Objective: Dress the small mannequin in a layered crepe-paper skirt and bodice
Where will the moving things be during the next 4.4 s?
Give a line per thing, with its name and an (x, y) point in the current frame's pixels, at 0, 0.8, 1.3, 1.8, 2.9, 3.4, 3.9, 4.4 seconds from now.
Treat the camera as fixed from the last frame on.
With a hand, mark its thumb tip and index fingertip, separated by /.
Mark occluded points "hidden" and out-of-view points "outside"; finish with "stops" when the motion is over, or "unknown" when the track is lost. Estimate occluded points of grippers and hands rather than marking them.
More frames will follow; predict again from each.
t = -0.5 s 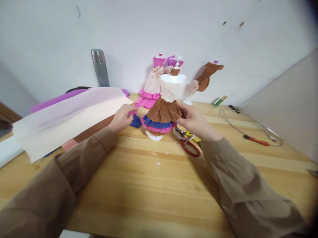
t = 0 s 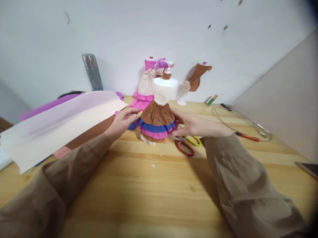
small mannequin with white bodice and layered skirt: (160, 109) (165, 107) (151, 100) (147, 99) (153, 104) (155, 104) (159, 106) (143, 92)
left hand: (138, 115)/(140, 112) (166, 106)/(161, 102) (155, 95)/(149, 94) (152, 95)/(146, 94) (156, 95)/(149, 99) (161, 98)/(153, 101) (164, 100)/(156, 103) (149, 84)/(141, 87)
right hand: (170, 136)/(158, 114) (168, 135)/(168, 129) (163, 133)/(160, 127) (160, 131)/(161, 129) (160, 135)/(158, 137) (155, 136)/(153, 137) (149, 135)/(145, 138) (193, 143)/(196, 147)

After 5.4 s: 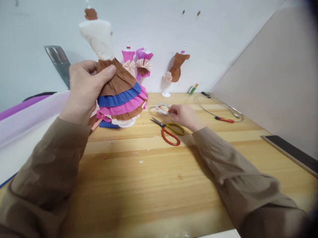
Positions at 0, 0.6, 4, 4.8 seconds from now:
small mannequin with white bodice and layered skirt: (113, 78) (111, 76) hidden (132, 104)
scissors with red and yellow handles: (168, 130) (168, 130) (169, 152) (159, 150)
thin white tape roll: (163, 109) (152, 114) hidden hidden
right hand: (171, 114)/(169, 114) (168, 127)/(168, 122) (167, 162)/(155, 153) (158, 132)/(152, 127)

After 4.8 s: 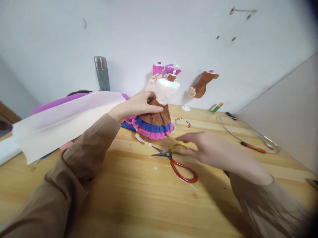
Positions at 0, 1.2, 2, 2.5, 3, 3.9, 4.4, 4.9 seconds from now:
small mannequin with white bodice and layered skirt: (159, 111) (197, 106) (184, 111) (179, 110) (170, 110) (170, 107) (167, 107) (165, 106)
left hand: (163, 111)/(164, 104) (164, 112)/(164, 120) (157, 110)/(156, 118) (160, 114)/(159, 112) (158, 102)/(160, 104) (161, 126)/(167, 113) (158, 124)/(162, 110) (165, 114)/(168, 95)
right hand: (179, 141)/(172, 136) (205, 95)/(206, 93) (188, 99)/(186, 97) (174, 115)/(174, 105) (167, 116)/(165, 105) (169, 129)/(163, 118) (171, 131)/(165, 122) unknown

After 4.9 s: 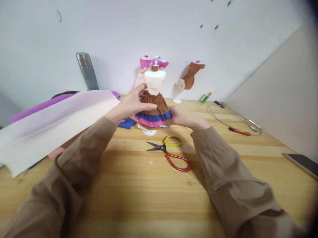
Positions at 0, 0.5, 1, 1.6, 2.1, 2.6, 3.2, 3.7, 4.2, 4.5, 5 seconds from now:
small mannequin with white bodice and layered skirt: (154, 101) (136, 92) (133, 92) (138, 93) (142, 95) (149, 102) (162, 107) stops
pink crepe-paper strip: (116, 113) (116, 113) (116, 113) (116, 113) hidden hidden hidden (119, 115) (117, 104) (115, 86) (147, 111)
left hand: (155, 109)/(157, 89) (140, 87)/(136, 81) (137, 85)/(132, 83) (140, 86)/(135, 83) (144, 89)/(140, 85) (152, 100)/(149, 86) (155, 115)/(159, 89) (114, 118)/(115, 116) unknown

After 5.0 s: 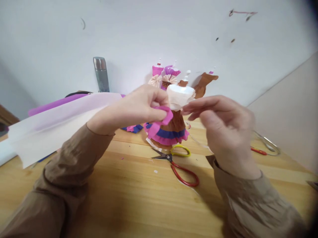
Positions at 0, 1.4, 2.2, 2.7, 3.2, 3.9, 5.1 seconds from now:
pink crepe-paper strip: (161, 119) (178, 136) (178, 120) (176, 110) (179, 113) (181, 112) (170, 142)
left hand: (164, 118)/(161, 119) (177, 134)/(170, 137) (167, 120)/(161, 124) (162, 108)/(160, 114) (163, 113)/(163, 118) (160, 109)/(153, 116) (151, 135)/(144, 138)
right hand: (192, 110)/(188, 106) (181, 137)/(174, 126) (182, 120)/(190, 124) (185, 113)/(186, 114) (188, 114)/(189, 114) (196, 113)/(195, 113) (192, 154)/(198, 162)

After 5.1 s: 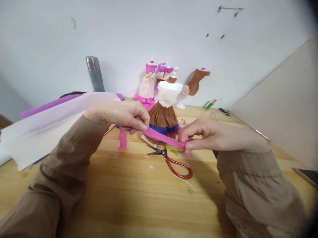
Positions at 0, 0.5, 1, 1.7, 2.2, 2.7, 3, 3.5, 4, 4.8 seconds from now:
scissors with red and yellow handles: (171, 157) (171, 157) (171, 157) (171, 157) (171, 157) (172, 156) (182, 163) (204, 173) (191, 170) (194, 170)
pink crepe-paper strip: (161, 138) (171, 130) (180, 144) (158, 137) (171, 138) (154, 152) (153, 158) (147, 160) (160, 173) (167, 173)
left hand: (144, 131)/(137, 135) (138, 131)/(136, 131) (142, 134)/(136, 135) (130, 127)/(128, 127) (176, 147)/(167, 149) (161, 153)/(153, 158) (161, 162)/(146, 169) (161, 163)/(144, 169) (169, 182)/(157, 185) (176, 183)/(169, 190)
right hand: (182, 148)/(188, 155) (214, 133)/(215, 142) (238, 159)/(229, 170) (189, 150)/(192, 158) (175, 140)/(177, 144) (182, 161)/(172, 151) (194, 167)/(178, 157) (192, 184)/(176, 155) (171, 175)/(166, 159) (174, 177)/(168, 152)

